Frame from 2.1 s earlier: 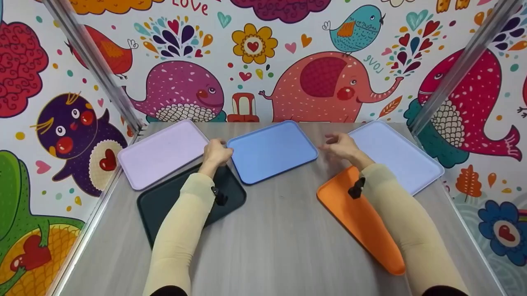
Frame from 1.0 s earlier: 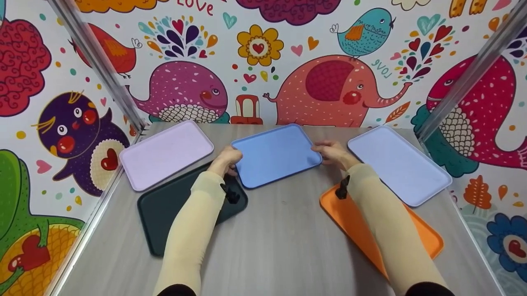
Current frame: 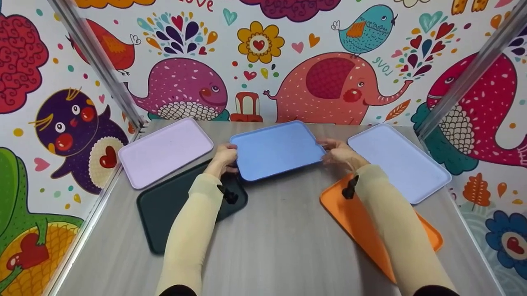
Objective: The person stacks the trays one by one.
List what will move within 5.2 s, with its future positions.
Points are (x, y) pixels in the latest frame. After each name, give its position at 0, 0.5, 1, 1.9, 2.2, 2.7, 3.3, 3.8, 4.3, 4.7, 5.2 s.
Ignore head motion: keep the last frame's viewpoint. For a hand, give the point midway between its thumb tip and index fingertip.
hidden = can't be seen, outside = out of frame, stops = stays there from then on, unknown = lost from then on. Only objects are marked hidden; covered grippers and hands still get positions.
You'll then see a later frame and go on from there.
medium blue tray: (278, 150) (279, 146) (281, 145) (284, 138) (286, 139) (288, 138) (290, 137) (293, 139) (287, 142) (282, 148) (283, 147)
left hand: (236, 155) (236, 150) (238, 150) (244, 151) (247, 151) (250, 152) (253, 152) (247, 140) (248, 135) (250, 137) (250, 142)

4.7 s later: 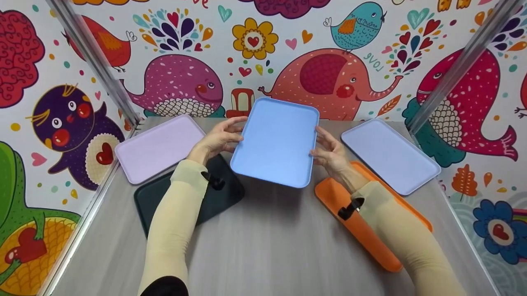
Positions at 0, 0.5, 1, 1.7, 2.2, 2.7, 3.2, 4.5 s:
left hand: (245, 131) (246, 136) (247, 138) (248, 146) (249, 149) (250, 152) stops
right hand: (313, 142) (312, 140) (310, 139) (307, 143) (306, 147) (306, 151) stops

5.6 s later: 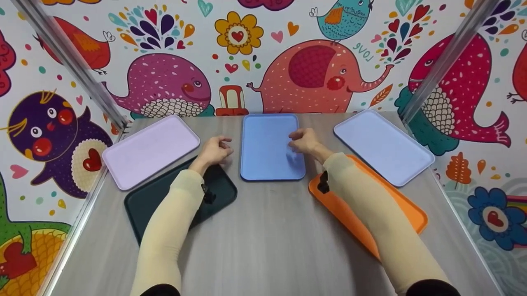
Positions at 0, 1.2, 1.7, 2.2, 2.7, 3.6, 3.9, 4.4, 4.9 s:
dark green tray: (169, 201) (169, 201) (169, 201) (169, 201) (169, 201) (184, 198) (184, 199) (183, 196) (184, 189)
left hand: (232, 149) (210, 170) (191, 176) (179, 185) (153, 196) (129, 206) (127, 207) (126, 207) (128, 201)
right hand: (289, 145) (255, 158) (243, 166) (235, 173) (228, 177) (223, 183) (224, 185) (226, 182) (226, 171)

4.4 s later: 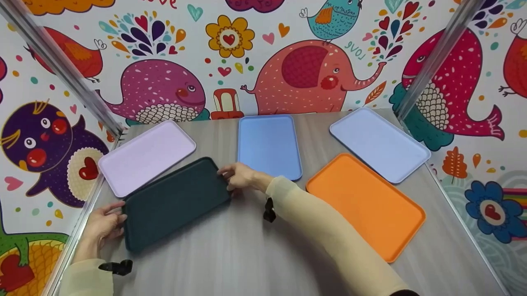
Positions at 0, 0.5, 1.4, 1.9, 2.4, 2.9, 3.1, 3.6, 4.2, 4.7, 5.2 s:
dark green tray: (177, 202) (178, 196) (181, 180) (183, 173) (182, 162) (182, 149) (186, 146) (195, 143) (201, 140) (204, 138) (208, 136)
left hand: (124, 214) (126, 209) (130, 189) (133, 184) (129, 176) (134, 171) (140, 170) (152, 168) (159, 164) (163, 163) (159, 159)
right hand: (223, 186) (222, 175) (226, 160) (231, 154) (234, 143) (229, 141) (224, 146) (225, 149) (230, 147) (233, 146) (239, 142)

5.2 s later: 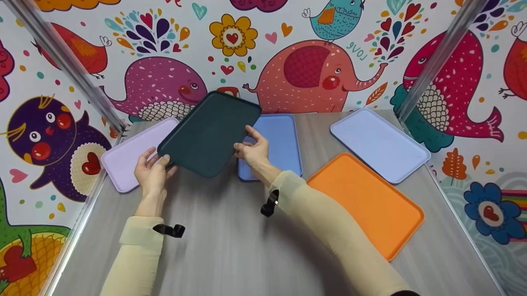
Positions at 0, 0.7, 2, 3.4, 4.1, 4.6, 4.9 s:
dark green tray: (210, 133) (214, 134) (240, 133) (265, 141) (270, 144) stops
left hand: (161, 155) (169, 137) (207, 137) (234, 148) (240, 150) stops
right hand: (240, 139) (249, 136) (273, 127) (294, 137) (298, 142) stops

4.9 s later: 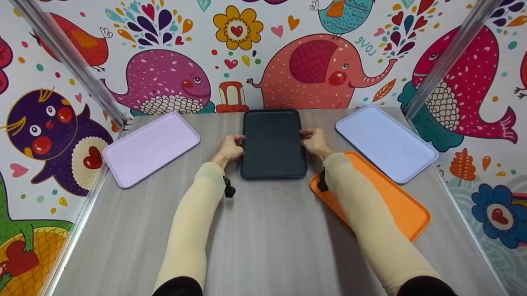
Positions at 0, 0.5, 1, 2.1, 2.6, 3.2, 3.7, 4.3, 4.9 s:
left hand: (243, 149) (242, 148) (242, 150) (258, 147) (273, 149) (291, 160) (302, 168) (312, 182) (314, 186)
right hand: (302, 141) (301, 141) (301, 144) (307, 142) (311, 143) (334, 148) (352, 157) (381, 170) (404, 191)

